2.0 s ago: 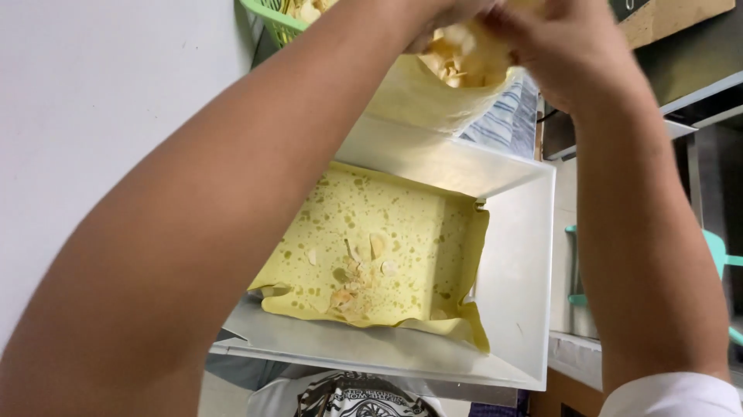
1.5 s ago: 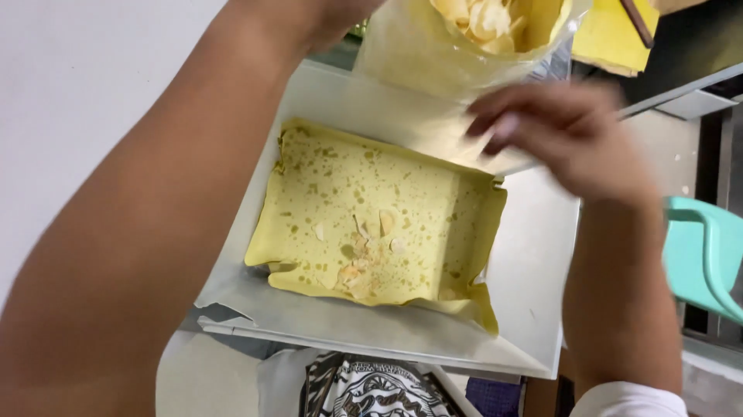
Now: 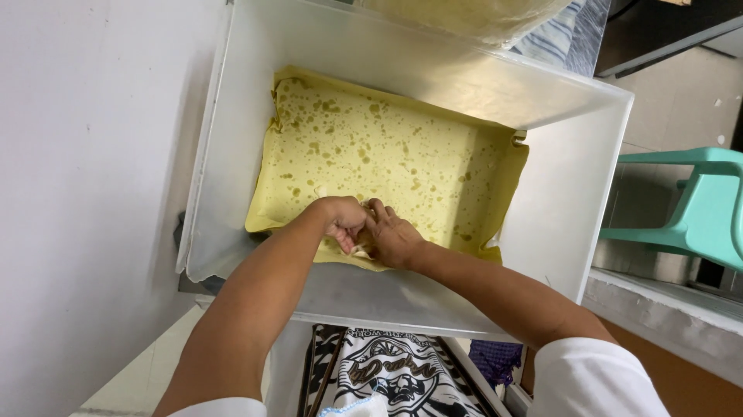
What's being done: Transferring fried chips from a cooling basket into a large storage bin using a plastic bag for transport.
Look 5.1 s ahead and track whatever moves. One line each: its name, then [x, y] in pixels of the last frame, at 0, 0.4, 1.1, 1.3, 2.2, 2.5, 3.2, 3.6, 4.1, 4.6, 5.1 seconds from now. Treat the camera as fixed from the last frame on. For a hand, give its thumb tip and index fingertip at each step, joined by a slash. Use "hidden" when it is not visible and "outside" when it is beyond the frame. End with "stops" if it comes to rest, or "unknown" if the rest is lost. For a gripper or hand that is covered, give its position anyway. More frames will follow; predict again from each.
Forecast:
clear plastic bag lined with yellow paper: [470, 21] [470, 21] [470, 21] [470, 21] [470, 21] [470, 21] [470, 21] [470, 21] outside outside outside
small bunch of chip pieces: [362, 241] [362, 230] outside hidden hidden hidden hidden hidden hidden hidden hidden
left hand: [356, 231]/[358, 227] [365, 218]/[363, 211] outside outside [300, 105]/[299, 83] [306, 106]/[306, 88] [290, 100]/[290, 78] outside outside outside outside
right hand: [367, 256]/[360, 214] [367, 228]/[360, 194] outside [526, 82]/[500, 63] [390, 228]/[385, 219] [376, 201]/[374, 200] outside outside outside outside outside

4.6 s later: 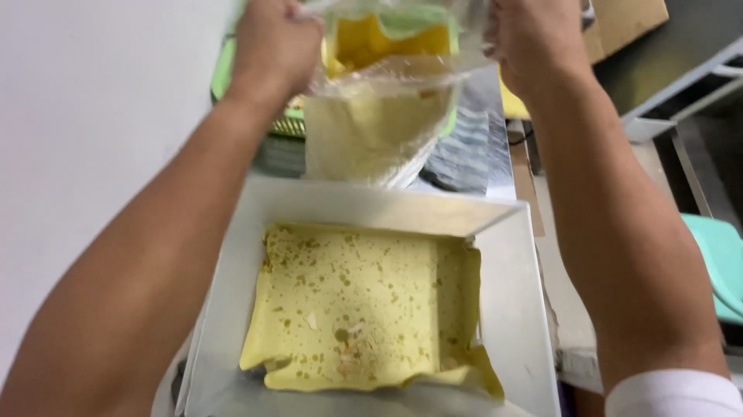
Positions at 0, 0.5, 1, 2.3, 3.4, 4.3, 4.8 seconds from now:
clear plastic bag lined with yellow paper: [381, 98] [378, 112] [259, 117] [259, 117] [259, 117] [259, 117] hidden
left hand: [309, 23]/[287, 27] [335, 59]/[302, 81] [278, 40]/[274, 47] [181, 164]/[125, 114] outside/[190, 407] outside/[460, 416] [586, 358]/[581, 350]
right hand: [487, 7]/[511, 13] [420, 32]/[428, 34] [485, 29]/[479, 43] [396, 202]/[390, 175] outside unknown

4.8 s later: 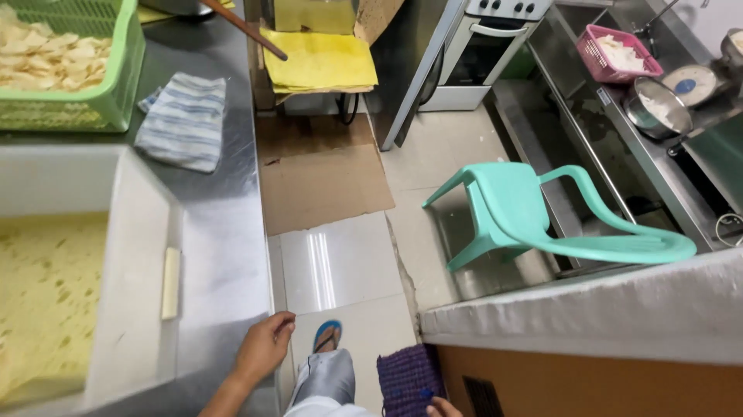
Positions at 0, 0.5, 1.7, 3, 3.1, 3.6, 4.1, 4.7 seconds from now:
left hand: [291, 326]/[295, 318] [332, 226]/[337, 228] [329, 40]/[325, 45] [295, 14]/[291, 22] [292, 15]/[287, 21] [287, 6]/[281, 12] [255, 12]/[249, 18] [207, 117]/[177, 121]

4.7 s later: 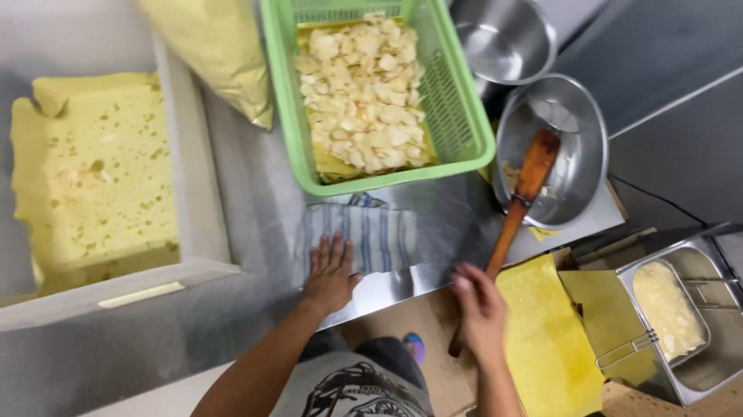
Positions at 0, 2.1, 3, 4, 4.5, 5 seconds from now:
green plastic basket: [371, 93] hidden outside outside outside hidden
blue and white striped cloth: [360, 237] hidden [358, 255] stops
batch of fried chips: [362, 95] hidden [87, 161] [117, 202] stops
left hand: [359, 274]/[349, 243] outside [18, 34]/outside outside [69, 88]/outside outside

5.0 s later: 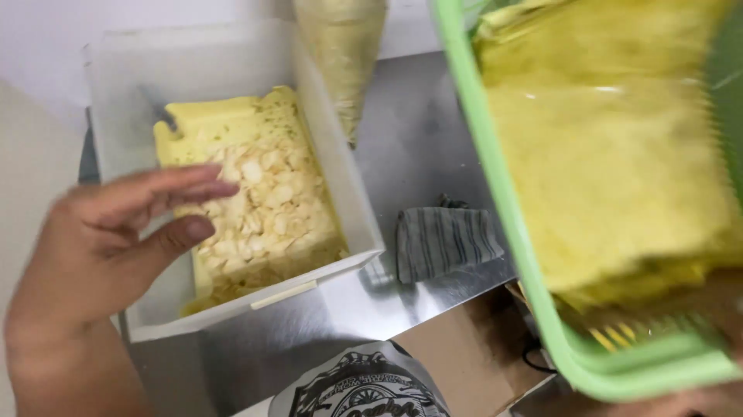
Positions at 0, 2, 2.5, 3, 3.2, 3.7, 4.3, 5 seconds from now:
large translucent storage bin: [238, 185] [238, 185] [238, 185] [238, 185] [238, 185] [238, 185] [242, 191] [261, 177]
green plastic basket: hidden [513, 104] [503, 108] [467, 128] [470, 118] [471, 110] stops
blue and white striped cloth: [447, 241] [421, 271] [510, 199] [516, 231] [502, 232] [485, 232] [491, 221] [491, 221]
left hand: [206, 237]/[215, 173] [513, 128]/[506, 132] [498, 140]/[490, 141] [455, 209]/[453, 205] [470, 211]/[467, 206] [419, 224]/[415, 217] [350, 254]/[344, 260] [200, 267]/[205, 248]

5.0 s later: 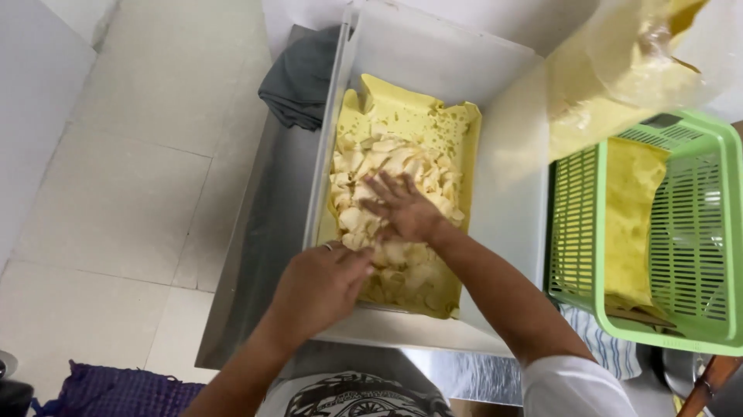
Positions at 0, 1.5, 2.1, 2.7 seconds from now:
batch of fried chips: [395, 203] [395, 198] [396, 187] [392, 182]
left hand: [366, 272]/[376, 254] [358, 268]/[369, 258] [362, 275]/[369, 267] [356, 267]/[363, 265]
right hand: [379, 238]/[359, 202] [359, 149]/[375, 123] [403, 237]/[410, 203] [401, 289]/[375, 250]

